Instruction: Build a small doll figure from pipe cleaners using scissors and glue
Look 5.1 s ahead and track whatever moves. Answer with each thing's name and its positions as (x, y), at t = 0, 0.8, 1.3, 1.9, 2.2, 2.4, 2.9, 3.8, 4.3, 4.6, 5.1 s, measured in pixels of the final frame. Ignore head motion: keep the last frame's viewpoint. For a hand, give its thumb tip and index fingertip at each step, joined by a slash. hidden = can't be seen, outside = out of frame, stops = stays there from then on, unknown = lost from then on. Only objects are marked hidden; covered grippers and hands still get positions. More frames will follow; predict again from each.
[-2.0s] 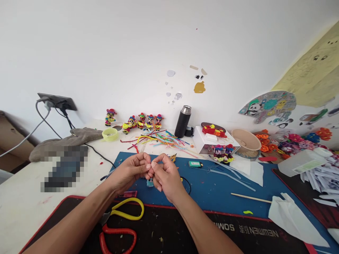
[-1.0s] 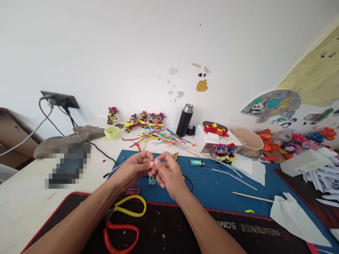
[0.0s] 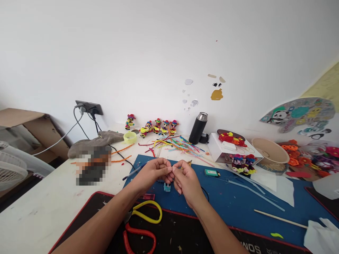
bunch of orange pipe cleaners: (101, 159) (101, 159) (101, 159) (111, 161) (113, 160) (115, 148) (165, 132) (161, 145) stops
left hand: (175, 168)/(171, 169) (176, 169)/(171, 171) (128, 148)/(127, 145) (113, 157)/(120, 152) (112, 159)/(116, 162) (112, 148)/(113, 149) (165, 131)/(166, 132) (135, 155)/(133, 142) (127, 161)/(127, 152) (173, 164)/(172, 164) (175, 166)/(171, 171)

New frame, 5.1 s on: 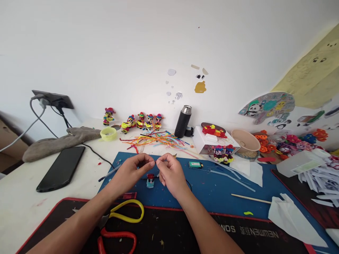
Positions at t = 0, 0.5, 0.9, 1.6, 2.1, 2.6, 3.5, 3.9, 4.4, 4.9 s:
right hand: (156, 159)/(160, 163) (154, 161)/(157, 165) stops

